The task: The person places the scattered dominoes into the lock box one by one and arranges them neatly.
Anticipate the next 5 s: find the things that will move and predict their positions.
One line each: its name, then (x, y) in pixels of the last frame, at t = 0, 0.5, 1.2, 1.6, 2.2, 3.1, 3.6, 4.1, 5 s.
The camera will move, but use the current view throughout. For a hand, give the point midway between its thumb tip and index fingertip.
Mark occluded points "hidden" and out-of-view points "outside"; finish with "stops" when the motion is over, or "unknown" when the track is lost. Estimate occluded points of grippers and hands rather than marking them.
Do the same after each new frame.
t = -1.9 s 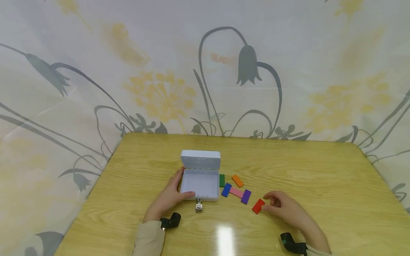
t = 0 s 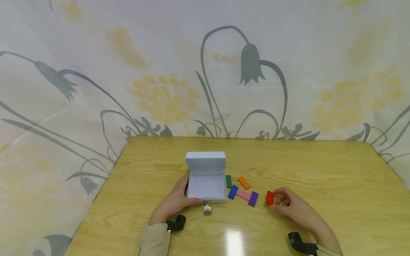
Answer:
red domino: (270, 198) (270, 188) (262, 182) (248, 182) (234, 180) (220, 180) (209, 179) (201, 182) (193, 183)
right hand: (272, 197) (272, 188) (263, 183) (250, 183) (236, 181) (223, 181) (213, 180) (205, 183) (198, 184)

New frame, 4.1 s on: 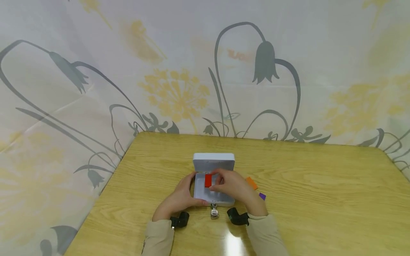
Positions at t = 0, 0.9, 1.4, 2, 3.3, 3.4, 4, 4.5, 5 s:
red domino: (208, 181) (200, 181) (199, 184) stops
right hand: (212, 182) (205, 183) (203, 185) (203, 185) (203, 185) (203, 183) (203, 183) (211, 186) (222, 188)

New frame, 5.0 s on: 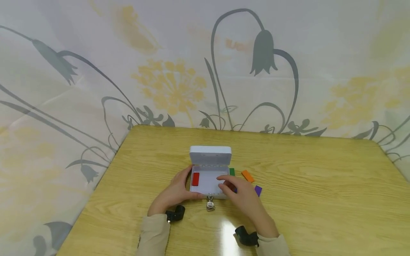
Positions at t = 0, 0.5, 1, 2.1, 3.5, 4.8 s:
purple domino: (258, 191) (258, 191) (258, 191) (256, 193) (258, 191) (238, 183)
right hand: (219, 182) (238, 184) (256, 181) (254, 190) (258, 190) (240, 183)

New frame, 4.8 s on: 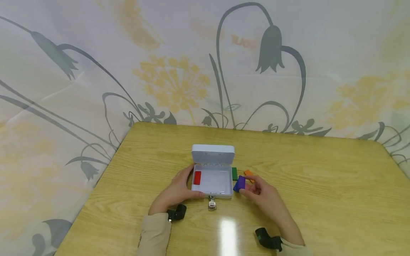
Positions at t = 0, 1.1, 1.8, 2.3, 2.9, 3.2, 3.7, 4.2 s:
purple domino: (242, 183) (228, 175) (218, 175) (211, 172) (205, 175) stops
right hand: (243, 183) (229, 176) (220, 175) (213, 175) (207, 176) stops

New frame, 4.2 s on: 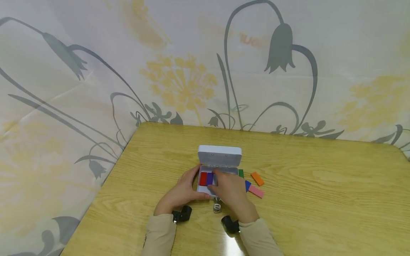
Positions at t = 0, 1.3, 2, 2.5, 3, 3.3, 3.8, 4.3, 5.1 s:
right hand: (213, 181) (211, 180) (216, 180) (237, 175) (257, 172) (260, 174) (263, 176) (262, 178) (260, 181)

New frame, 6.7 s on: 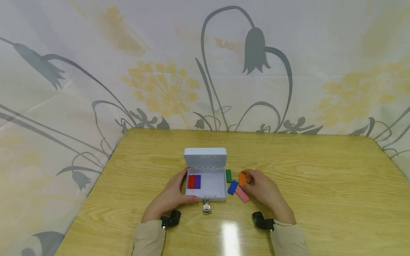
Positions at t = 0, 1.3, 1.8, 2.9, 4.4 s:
orange domino: (242, 179) (235, 174) (230, 176) (215, 179) (206, 183)
right hand: (242, 180) (235, 175) (229, 176) (214, 180) (207, 185)

